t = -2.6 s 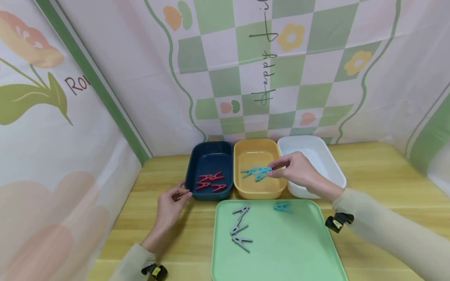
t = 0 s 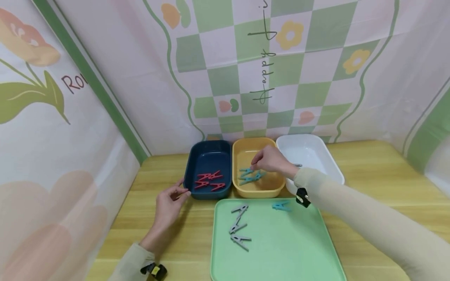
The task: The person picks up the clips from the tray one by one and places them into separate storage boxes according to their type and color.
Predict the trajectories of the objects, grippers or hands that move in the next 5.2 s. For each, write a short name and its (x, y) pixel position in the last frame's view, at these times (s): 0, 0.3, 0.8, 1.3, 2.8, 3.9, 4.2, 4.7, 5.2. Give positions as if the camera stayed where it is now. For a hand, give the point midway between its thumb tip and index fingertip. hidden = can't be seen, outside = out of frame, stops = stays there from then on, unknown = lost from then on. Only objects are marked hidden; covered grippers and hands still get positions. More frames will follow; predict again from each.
turquoise clothespin: (281, 206) (281, 206) (281, 206) (281, 206) (280, 206) (278, 210) (278, 211) (273, 214) (273, 214)
right hand: (260, 167) (262, 166) (271, 175) (283, 186) (291, 209) (290, 209) (292, 211) (286, 212) (290, 214)

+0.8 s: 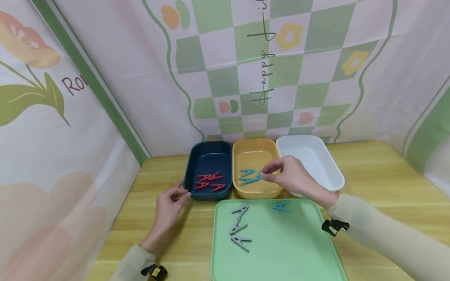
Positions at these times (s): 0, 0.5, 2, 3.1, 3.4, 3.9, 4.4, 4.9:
turquoise clothespin: (281, 207) (281, 207) (280, 207) (278, 211) (278, 211) (273, 214) stops
right hand: (271, 175) (283, 187) (291, 210) (290, 210) (292, 211) (287, 212) (290, 215) (286, 215)

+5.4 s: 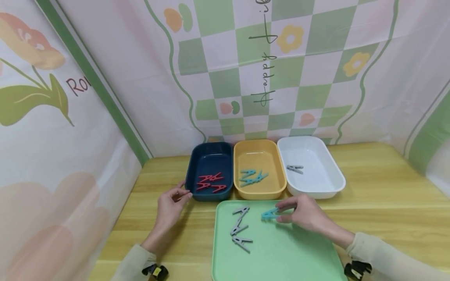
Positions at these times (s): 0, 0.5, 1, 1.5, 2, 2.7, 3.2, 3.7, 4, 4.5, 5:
turquoise clothespin: (270, 215) (270, 204) (273, 188) (269, 176) (264, 167) (255, 161) (249, 158) (249, 158) (249, 160) (250, 168) (251, 169)
right hand: (286, 213) (287, 205) (287, 188) (284, 174) (280, 165) (269, 160) (263, 157) stops

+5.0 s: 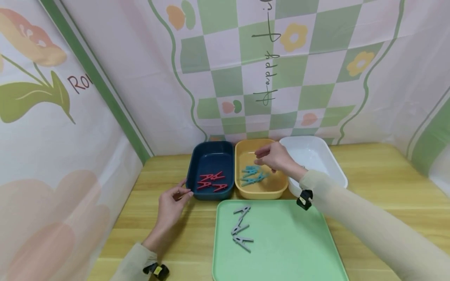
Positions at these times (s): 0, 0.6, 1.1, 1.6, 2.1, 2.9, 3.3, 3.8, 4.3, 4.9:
gray clothespin: (243, 242) (243, 242) (243, 242) (243, 242) (243, 242) (243, 242) (243, 242) (242, 242) (249, 237) (255, 233)
right hand: (264, 158) (268, 169) (272, 179) (278, 193) (276, 210) (260, 230) (254, 238) (251, 244) (261, 238) (273, 231)

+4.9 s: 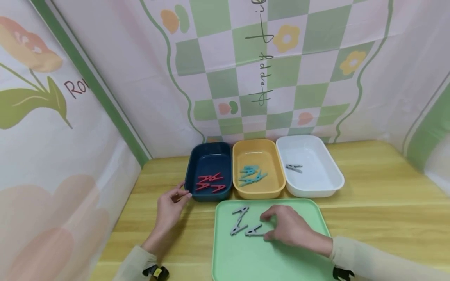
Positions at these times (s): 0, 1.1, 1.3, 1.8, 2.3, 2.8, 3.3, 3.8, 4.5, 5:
gray clothespin: (254, 233) (255, 226) (256, 223) (256, 220) (258, 211) (265, 199) (274, 184) (289, 168) (294, 159) (295, 160)
right hand: (272, 230) (270, 227) (270, 223) (271, 219) (273, 211) (280, 200) (289, 185) (304, 167) (309, 158) (310, 159)

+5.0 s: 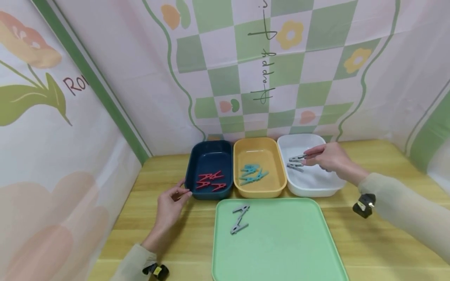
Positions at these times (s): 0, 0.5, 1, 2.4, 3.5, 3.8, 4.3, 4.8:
gray clothespin: (297, 159) (296, 162) (295, 163) (298, 174) stops
right hand: (312, 158) (310, 161) (309, 163) (315, 166) (310, 179) (308, 184) (301, 191) (294, 198)

